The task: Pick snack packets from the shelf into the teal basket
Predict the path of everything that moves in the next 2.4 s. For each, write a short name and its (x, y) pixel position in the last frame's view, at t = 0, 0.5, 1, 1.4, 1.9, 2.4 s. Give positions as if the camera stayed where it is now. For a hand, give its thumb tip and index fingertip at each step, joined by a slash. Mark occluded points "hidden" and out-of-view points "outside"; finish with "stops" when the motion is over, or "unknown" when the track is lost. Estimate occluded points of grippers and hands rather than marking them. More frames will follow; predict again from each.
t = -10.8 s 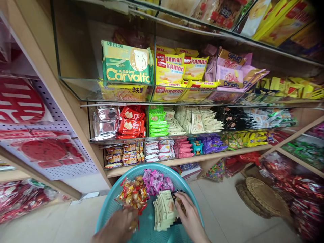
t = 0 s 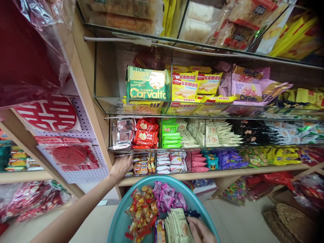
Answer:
bunch of orange and blue snack packets: (131, 167) (136, 166) (137, 178) (152, 222) outside (160, 240)
left hand: (130, 162)/(132, 154) (132, 169)/(137, 156) (139, 181)/(138, 166) (154, 225)/(158, 213) outside/(153, 237) (166, 228)/(166, 212)

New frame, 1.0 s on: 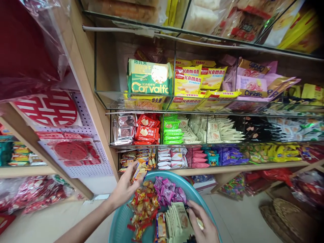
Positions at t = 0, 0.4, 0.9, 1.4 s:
bunch of orange and blue snack packets: (139, 173) (153, 215) outside (161, 231)
left hand: (140, 176)/(140, 161) (155, 218)/(159, 207) outside/(154, 229) (167, 221)/(167, 206)
right hand: (189, 212)/(187, 202) (163, 206)/(162, 199) unknown

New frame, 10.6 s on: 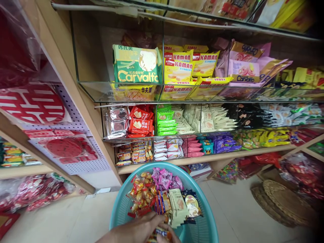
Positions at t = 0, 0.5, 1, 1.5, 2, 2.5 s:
bunch of orange and blue snack packets: (159, 234) (162, 232) (165, 225) (168, 203) (166, 203) hidden
left hand: outside/(169, 228) outside/(164, 223) (167, 226)/(166, 204) (174, 197)/(175, 187) (170, 195)/(172, 188) unknown

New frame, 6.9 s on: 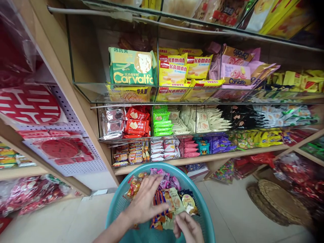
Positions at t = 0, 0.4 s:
left hand: (166, 207)/(165, 178) (171, 220)/(172, 184)

